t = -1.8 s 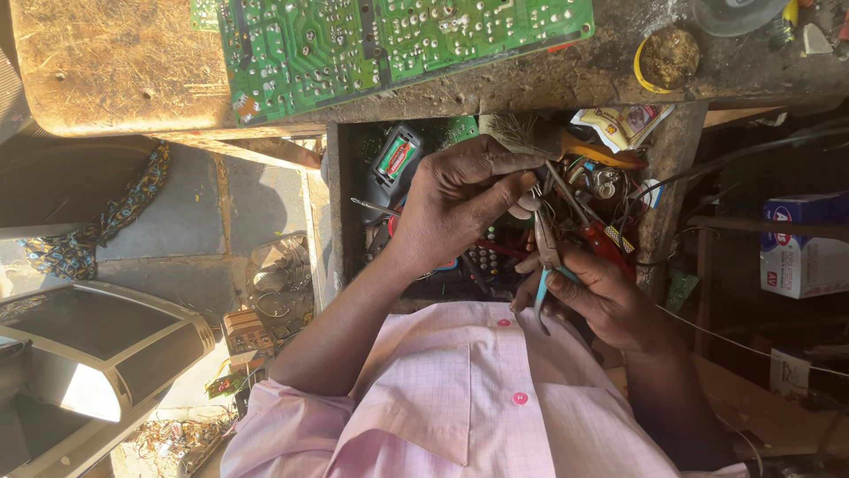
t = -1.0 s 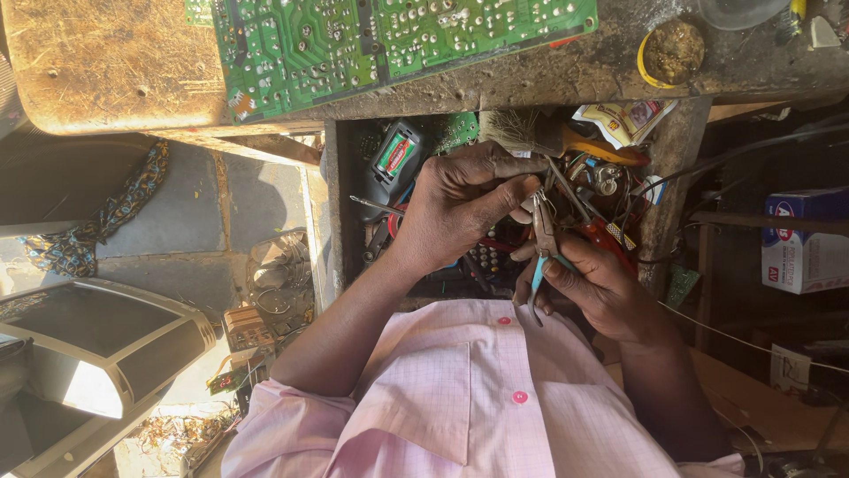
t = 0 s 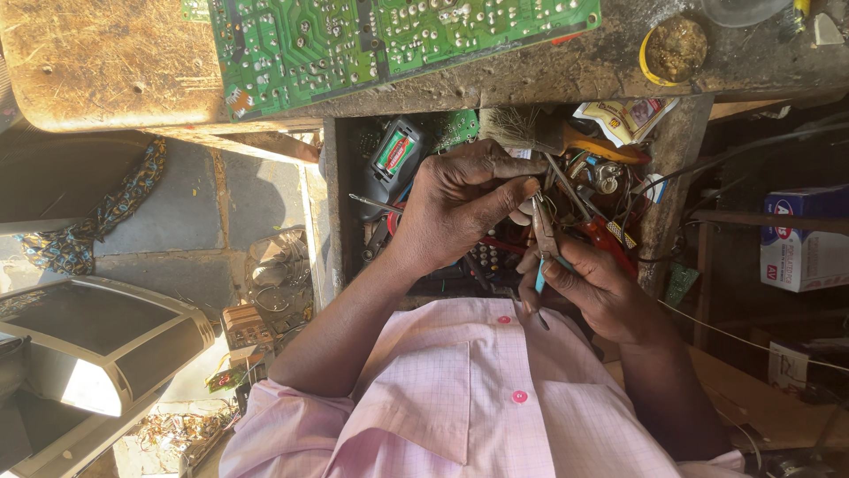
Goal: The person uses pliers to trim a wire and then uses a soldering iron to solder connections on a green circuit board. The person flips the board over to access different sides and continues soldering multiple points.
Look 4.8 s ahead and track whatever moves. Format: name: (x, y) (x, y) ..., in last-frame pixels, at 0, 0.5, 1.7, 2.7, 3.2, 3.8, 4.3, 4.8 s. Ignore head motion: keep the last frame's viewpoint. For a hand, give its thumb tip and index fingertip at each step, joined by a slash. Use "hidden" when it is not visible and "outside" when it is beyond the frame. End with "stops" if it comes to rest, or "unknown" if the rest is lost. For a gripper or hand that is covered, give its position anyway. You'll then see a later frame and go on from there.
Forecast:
blue-handled pliers: (547, 252) (551, 252) (551, 253) (551, 263) (546, 260) (530, 186) (502, 216) (502, 216)
small electronic component with metal leads: (540, 190) (544, 190) (541, 201) (547, 209) (549, 212) (562, 64) (563, 97) (571, 97)
yellow flux tin: (674, 52) (674, 52) (674, 52) (674, 52) (674, 52) (674, 52) (674, 15) (598, 106)
left hand: (527, 187)/(541, 169) (533, 192)/(550, 175) (529, 201)/(549, 183) (538, 216)/(552, 196) (536, 219)/(550, 201) (551, 78)/(559, 36) (546, 113)/(562, 70) (547, 133)/(551, 91)
right hand: (544, 265)/(517, 246) (546, 271)/(519, 251) (555, 276)/(529, 269) (556, 289)/(528, 285) (557, 289)/(530, 291) (555, 199)/(563, 160) (661, 15)/outside (582, 127)/(674, 44)

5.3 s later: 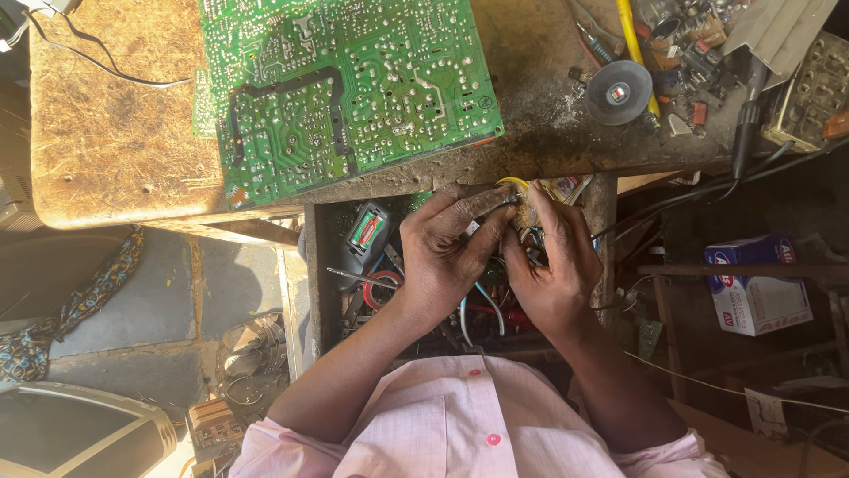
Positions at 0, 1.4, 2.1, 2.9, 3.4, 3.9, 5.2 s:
small electronic component with metal leads: (512, 200) (440, 142) (476, 134) (467, 126) stops
yellow flux tin: (521, 200) (564, 133) stops
soldering iron: (748, 116) (764, 128) (630, 192) (560, 164) (550, 161) (550, 166) (546, 160)
large green circuit board: (345, 77) (324, 44) (305, 57) stops
left hand: (505, 216)/(505, 191) (432, 154)/(433, 137) (467, 134)/(484, 119) (457, 130)/(475, 110) (457, 130)/(470, 115) stops
right hand: (508, 226)/(536, 183) (758, 157)/(773, 153) (678, 211)/(685, 208) (603, 182)/(618, 178) (595, 181)/(610, 174) (598, 183)/(608, 176) (589, 187)/(605, 178)

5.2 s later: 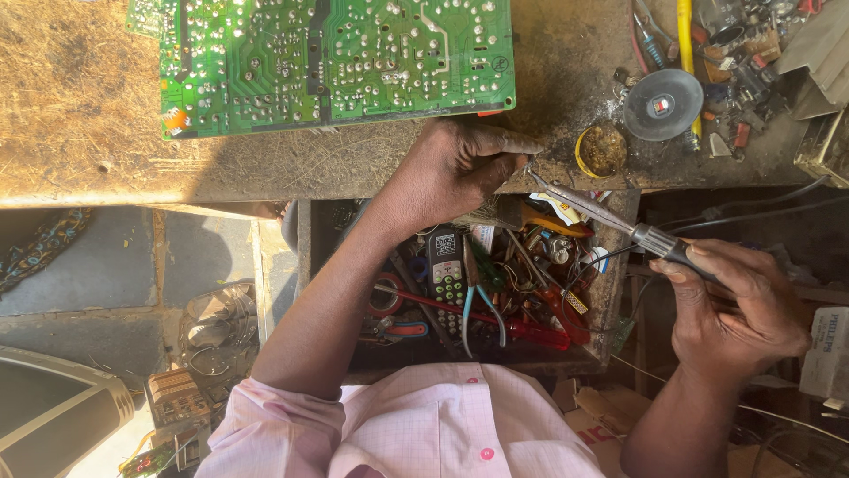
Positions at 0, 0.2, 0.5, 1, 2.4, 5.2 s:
left hand: (514, 163)/(536, 149) (515, 164)/(537, 149) (517, 161)/(535, 145) (521, 163)/(534, 153) (520, 171)/(537, 157) (528, 148)/(545, 128)

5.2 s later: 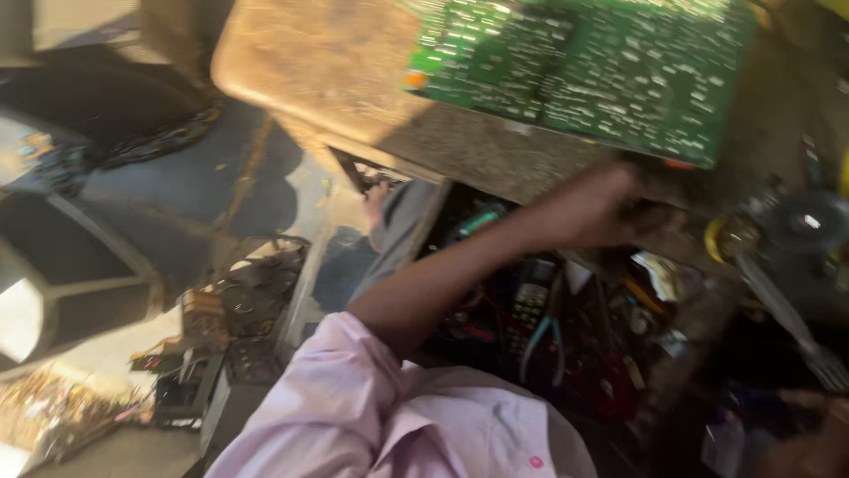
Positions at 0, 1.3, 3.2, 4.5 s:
blue-handled pliers: (548, 325) (548, 325) (548, 325) (588, 331)
soldering iron: hidden (762, 342) hidden outside
left hand: (672, 219)/(698, 207) (658, 224)/(666, 217) (664, 228)/(670, 223) (649, 228)/(674, 214)

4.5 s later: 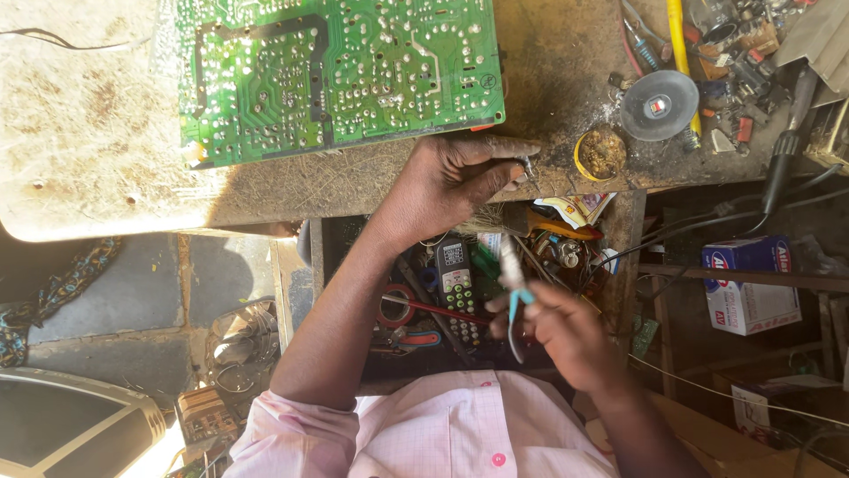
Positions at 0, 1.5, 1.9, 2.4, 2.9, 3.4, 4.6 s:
blue-handled pliers: (516, 289) (538, 243) (537, 245) (533, 246) (530, 246) (541, 248) (539, 240)
right hand: (527, 311)/(499, 281) (543, 266)/(521, 234) (545, 264)/(520, 239) (537, 261)/(513, 242) (535, 264)/(514, 240) (548, 266)/(523, 243) (544, 258)/(522, 241)

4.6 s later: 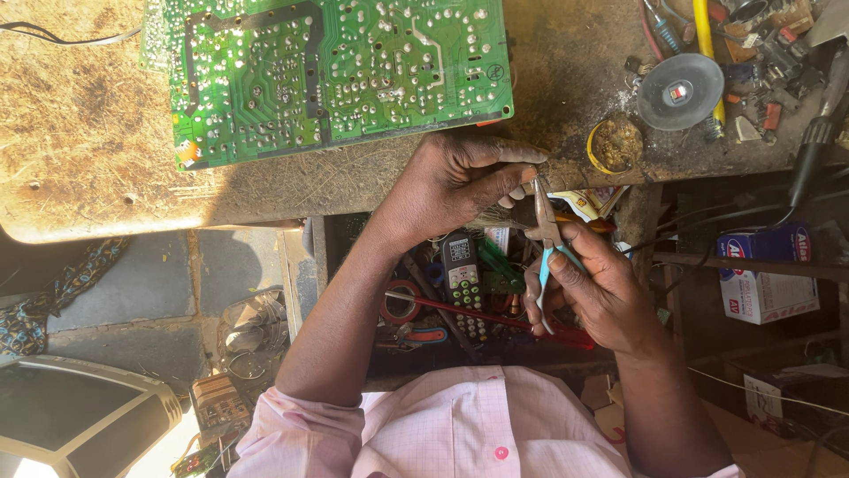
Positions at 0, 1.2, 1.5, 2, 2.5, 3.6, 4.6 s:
blue-handled pliers: (549, 240) (498, 284) stops
small electronic component with metal leads: (540, 173) (521, 171) (523, 179) (521, 172) (532, 159) (544, 151) (563, 266)
left hand: (524, 176)/(542, 156) (519, 184)/(525, 185) (511, 193)/(510, 169) (512, 188)/(520, 136) (511, 180)/(520, 142) (512, 183)/(524, 130) (540, 274)/(524, 211)
right hand: (554, 258)/(532, 240) (520, 270)/(542, 233) (526, 197)/(531, 162) (538, 185)/(538, 164) (539, 164)/(545, 140) (549, 160)/(551, 137) (581, 270)/(600, 250)

